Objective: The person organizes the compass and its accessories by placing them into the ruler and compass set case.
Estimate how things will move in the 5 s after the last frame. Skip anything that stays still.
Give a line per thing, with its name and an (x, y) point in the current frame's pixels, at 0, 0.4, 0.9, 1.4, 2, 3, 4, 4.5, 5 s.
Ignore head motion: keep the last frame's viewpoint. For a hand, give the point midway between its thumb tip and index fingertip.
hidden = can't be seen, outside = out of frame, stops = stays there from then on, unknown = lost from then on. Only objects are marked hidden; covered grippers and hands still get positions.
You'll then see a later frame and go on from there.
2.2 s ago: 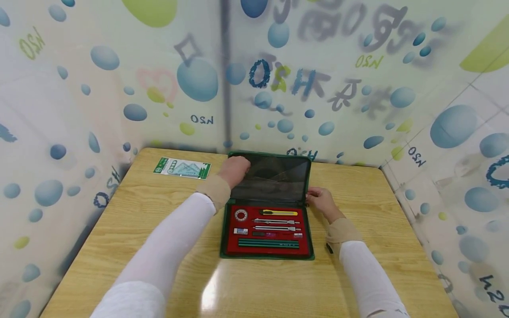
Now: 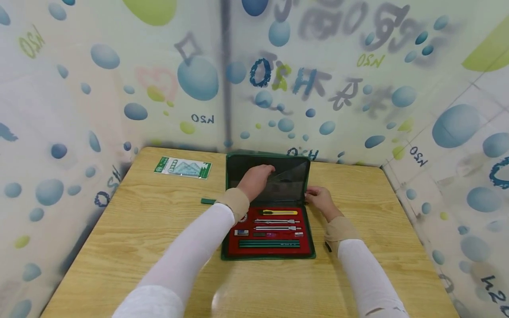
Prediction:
green and white ruler set packet: (183, 168) (183, 168) (181, 167) (180, 171) (182, 185) (180, 187) (217, 143) (258, 165) (268, 172)
left hand: (267, 174) (260, 171) (206, 167) (193, 181) (173, 184) (173, 182) (209, 145) (253, 165) (263, 171)

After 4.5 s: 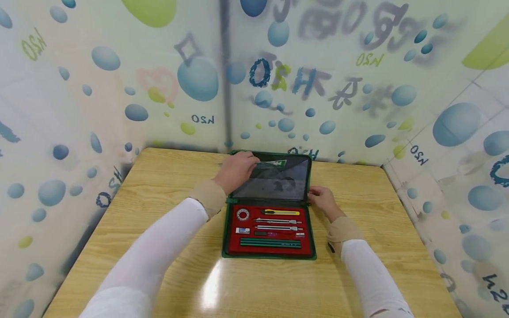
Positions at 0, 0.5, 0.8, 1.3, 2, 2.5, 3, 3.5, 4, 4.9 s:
green and white ruler set packet: (258, 164) (268, 171) (269, 172) (273, 174) (271, 178) (271, 180) (273, 186) (275, 185) (275, 188) (270, 188)
left hand: (253, 164) (263, 171) (264, 169) (266, 171) (267, 172) (266, 177) (269, 182) (274, 180) (273, 185) (245, 167)

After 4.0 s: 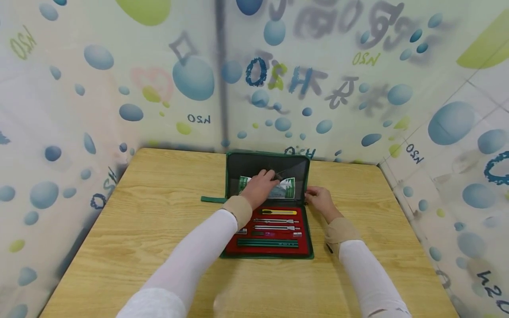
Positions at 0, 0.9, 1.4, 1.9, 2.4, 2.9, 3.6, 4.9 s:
left hand: (271, 185) (242, 167) (216, 173) (221, 168) (221, 178) (218, 208) (236, 219) unknown
right hand: (301, 191) (301, 192) (301, 191) (300, 189) (304, 198) (303, 202) (300, 196) (311, 235)

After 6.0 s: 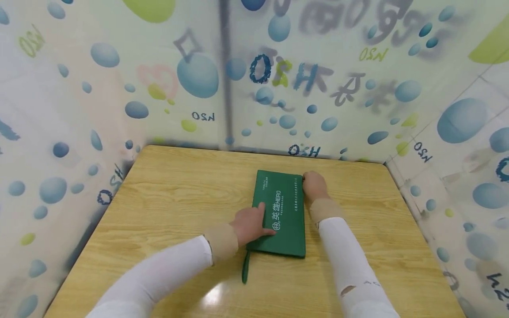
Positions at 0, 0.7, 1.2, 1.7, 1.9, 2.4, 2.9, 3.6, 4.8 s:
green zippered compass set case: (278, 212) (278, 211) (274, 209) (263, 197) (263, 197) (256, 201) (258, 213) (258, 213) (254, 210)
right hand: (301, 179) (296, 177) (296, 185) (291, 216) (294, 228) (298, 215) (293, 191) (297, 200) (305, 228)

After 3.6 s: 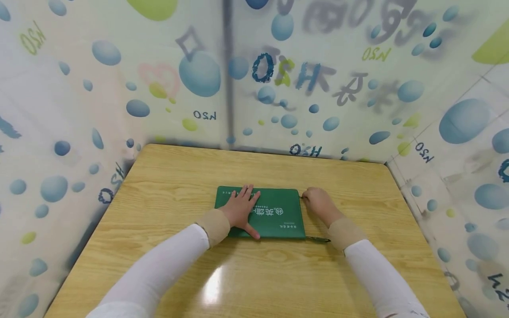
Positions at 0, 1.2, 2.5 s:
green zippered compass set case: (259, 213) (255, 209) (269, 216)
right hand: (299, 199) (307, 228) (290, 219)

